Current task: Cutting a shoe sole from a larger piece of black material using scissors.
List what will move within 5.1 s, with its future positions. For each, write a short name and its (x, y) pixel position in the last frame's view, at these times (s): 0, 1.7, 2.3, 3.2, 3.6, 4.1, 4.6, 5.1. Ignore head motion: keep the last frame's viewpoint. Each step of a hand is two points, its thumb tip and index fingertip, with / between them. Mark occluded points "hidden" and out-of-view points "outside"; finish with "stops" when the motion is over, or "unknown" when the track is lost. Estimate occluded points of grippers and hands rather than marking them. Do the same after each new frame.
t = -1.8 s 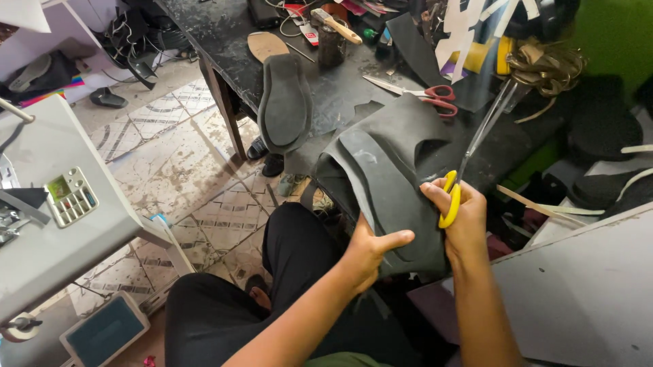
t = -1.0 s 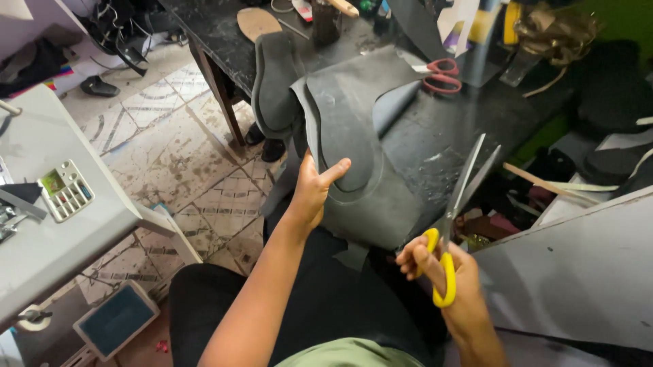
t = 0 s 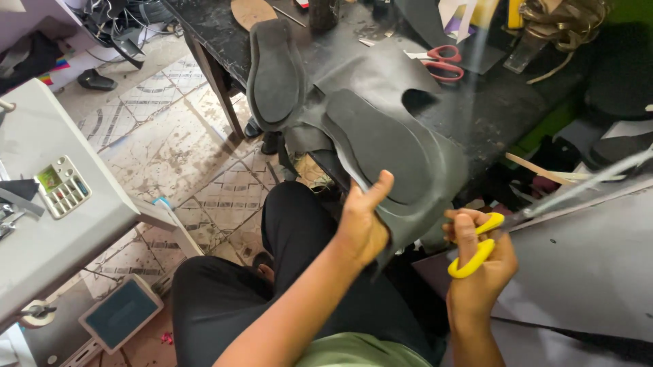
black material sheet with attached shoe sole: (383, 151) hidden (432, 137) (378, 151) (393, 159) (353, 130) (357, 128) (342, 140)
yellow-handled scissors: (513, 221) hidden outside outside (482, 141) (397, 260) (395, 249) (382, 243)
left hand: (385, 173)/(387, 150) (373, 228)/(386, 199) (340, 183)/(311, 140) (343, 174)/(338, 170) (383, 194)/(384, 181) (347, 137)/(351, 125) (351, 163)/(351, 131) (338, 179)/(333, 145)

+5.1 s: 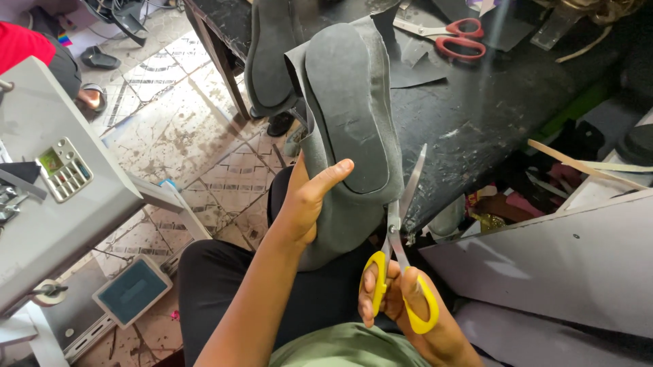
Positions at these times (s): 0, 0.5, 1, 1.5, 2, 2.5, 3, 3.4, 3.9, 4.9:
black material sheet with attached shoe sole: (349, 122) (347, 126) (344, 127) (342, 125) (338, 123) (336, 118) (333, 113) (333, 112) (338, 112) (356, 119)
yellow-handled scissors: (393, 230) (393, 228) (391, 228) (389, 230) (388, 233) (386, 234) (383, 238) (383, 241) (386, 246) (394, 225)
left hand: (346, 164)/(339, 128) (346, 169)/(339, 130) (345, 173)/(341, 136) (342, 173)/(349, 146) (339, 173)/(342, 144) (332, 170)/(331, 133) (325, 169)/(323, 130) (323, 170)/(325, 132) (324, 174)/(322, 133) (333, 188)/(330, 137)
right hand: (416, 268)/(369, 290) (420, 268)/(367, 292) (416, 272)/(363, 291) (400, 278)/(363, 290) (391, 282)/(366, 292) (387, 284)/(371, 295) (383, 288)/(376, 302) (380, 288)/(376, 304) (383, 295)/(382, 308) (414, 288)/(379, 279)

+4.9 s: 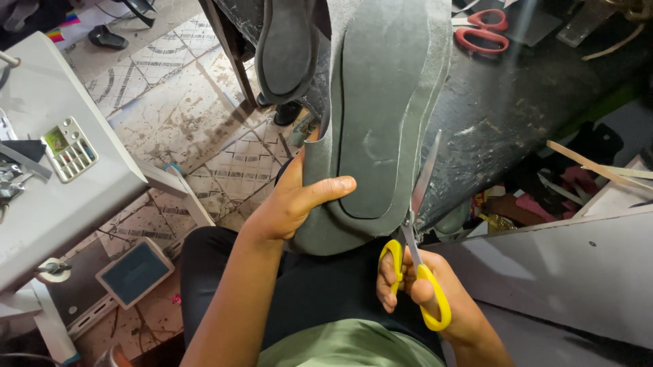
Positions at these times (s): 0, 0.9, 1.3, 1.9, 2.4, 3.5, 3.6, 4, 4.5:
black material sheet with attached shoe sole: (374, 114) (376, 116) (375, 118) (374, 119) (373, 121) (392, 146) (388, 147) (385, 151) (387, 160)
yellow-handled scissors: (408, 224) (405, 230) (403, 235) (400, 240) (399, 240) (419, 233) (416, 232) (412, 236) (423, 241)
left hand: (347, 184)/(346, 131) (347, 186)/(347, 134) (348, 188)/(345, 133) (348, 189)/(345, 133) (344, 190)/(341, 131) (353, 219)/(355, 152) (350, 218)/(350, 152) (345, 222)/(348, 156) (279, 218)/(331, 182)
right hand: (428, 291)/(389, 279) (414, 280)/(400, 291) (409, 279)/(396, 293) (404, 276)/(393, 297) (396, 275)/(391, 296) (435, 272)/(379, 271) (430, 271)/(377, 270) (423, 278)/(376, 273) (424, 272)/(385, 267)

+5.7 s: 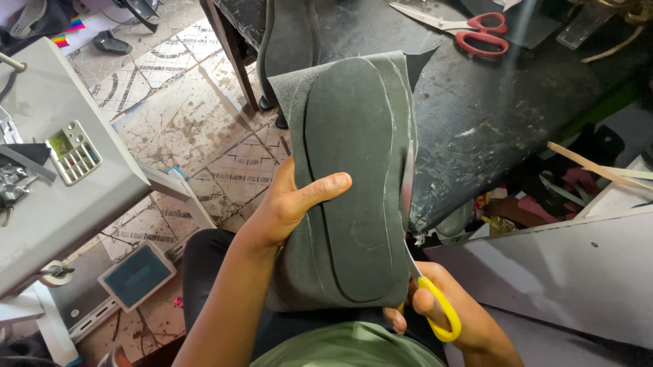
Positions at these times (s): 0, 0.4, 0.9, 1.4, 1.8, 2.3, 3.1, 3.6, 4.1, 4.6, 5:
black material sheet with attached shoe sole: (351, 181) (349, 181) (349, 183) (348, 185) (349, 189) (364, 202) (365, 209) stops
left hand: (341, 180)/(348, 154) (341, 180)/(347, 153) (339, 181)/(345, 157) (337, 183)/(344, 156) (335, 186)/(346, 158) (355, 210)/(364, 174) (355, 218)/(363, 180) (354, 214)/(362, 182) (353, 216)/(359, 180) stops
right hand: (432, 298)/(376, 296) (429, 296)/(381, 302) (425, 295)/(400, 309) (412, 292)/(396, 311) (413, 300)/(380, 297) (431, 305)/(375, 264) (432, 306)/(372, 266) (429, 306)/(386, 268) unknown

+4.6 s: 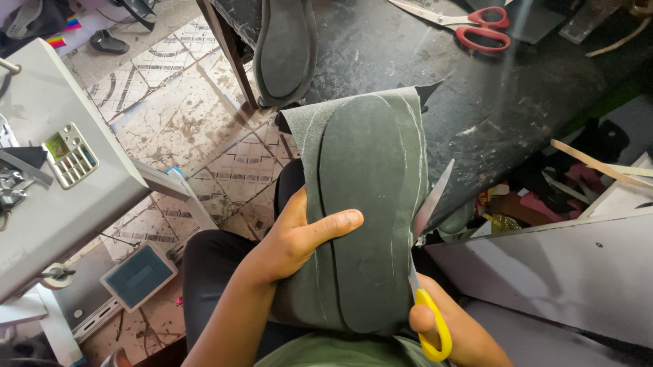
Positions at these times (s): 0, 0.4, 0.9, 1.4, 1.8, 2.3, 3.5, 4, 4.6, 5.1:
black material sheet with attached shoe sole: (360, 212) (362, 212) (361, 214) (363, 214) (364, 217) (365, 216) (351, 218) (338, 198) (354, 206) (350, 208)
yellow-handled scissors: (412, 260) (411, 257) (411, 256) (412, 253) (411, 257) (412, 252) (412, 244) (410, 279) (410, 258) (407, 259)
left hand: (352, 219)/(358, 182) (355, 219)/(360, 180) (353, 219)/(360, 182) (356, 221)/(362, 180) (355, 223)/(362, 184) (355, 222)/(363, 182) (331, 210)/(347, 173) (322, 196)/(330, 157) (341, 213)/(345, 167) (338, 210)/(344, 168)
right hand: outside/(362, 322) (415, 307)/(397, 277) (428, 320)/(388, 267) (416, 311)/(397, 281) (410, 307)/(390, 278) (417, 321)/(392, 285) (426, 329)/(374, 266) (426, 337)/(373, 267) (427, 316)/(362, 279) (414, 322)/(371, 279)

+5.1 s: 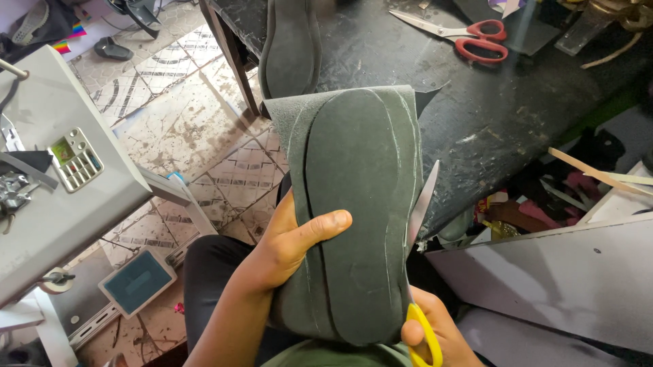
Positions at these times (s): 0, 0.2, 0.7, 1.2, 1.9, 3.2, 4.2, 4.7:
black material sheet with attached shoe sole: (350, 214) (351, 214) (354, 215) (354, 215) (359, 218) (362, 221) stops
yellow-handled scissors: (407, 265) (406, 265) (408, 264) (408, 264) (410, 261) (412, 255) (410, 247) (411, 241)
left hand: (339, 217)/(344, 174) (342, 219)/(345, 171) (344, 222)/(348, 175) (344, 221)/(348, 177) (350, 226)/(355, 177) (351, 228)/(356, 178) (351, 230)/(358, 178) (350, 235)/(356, 184)
right hand: (414, 328)/(371, 285) (415, 323)/(361, 280) (415, 323)/(362, 282) (411, 323)/(365, 286) (408, 317)/(364, 280) (415, 312)/(369, 286) (412, 307)/(374, 291) (406, 295)/(398, 307)

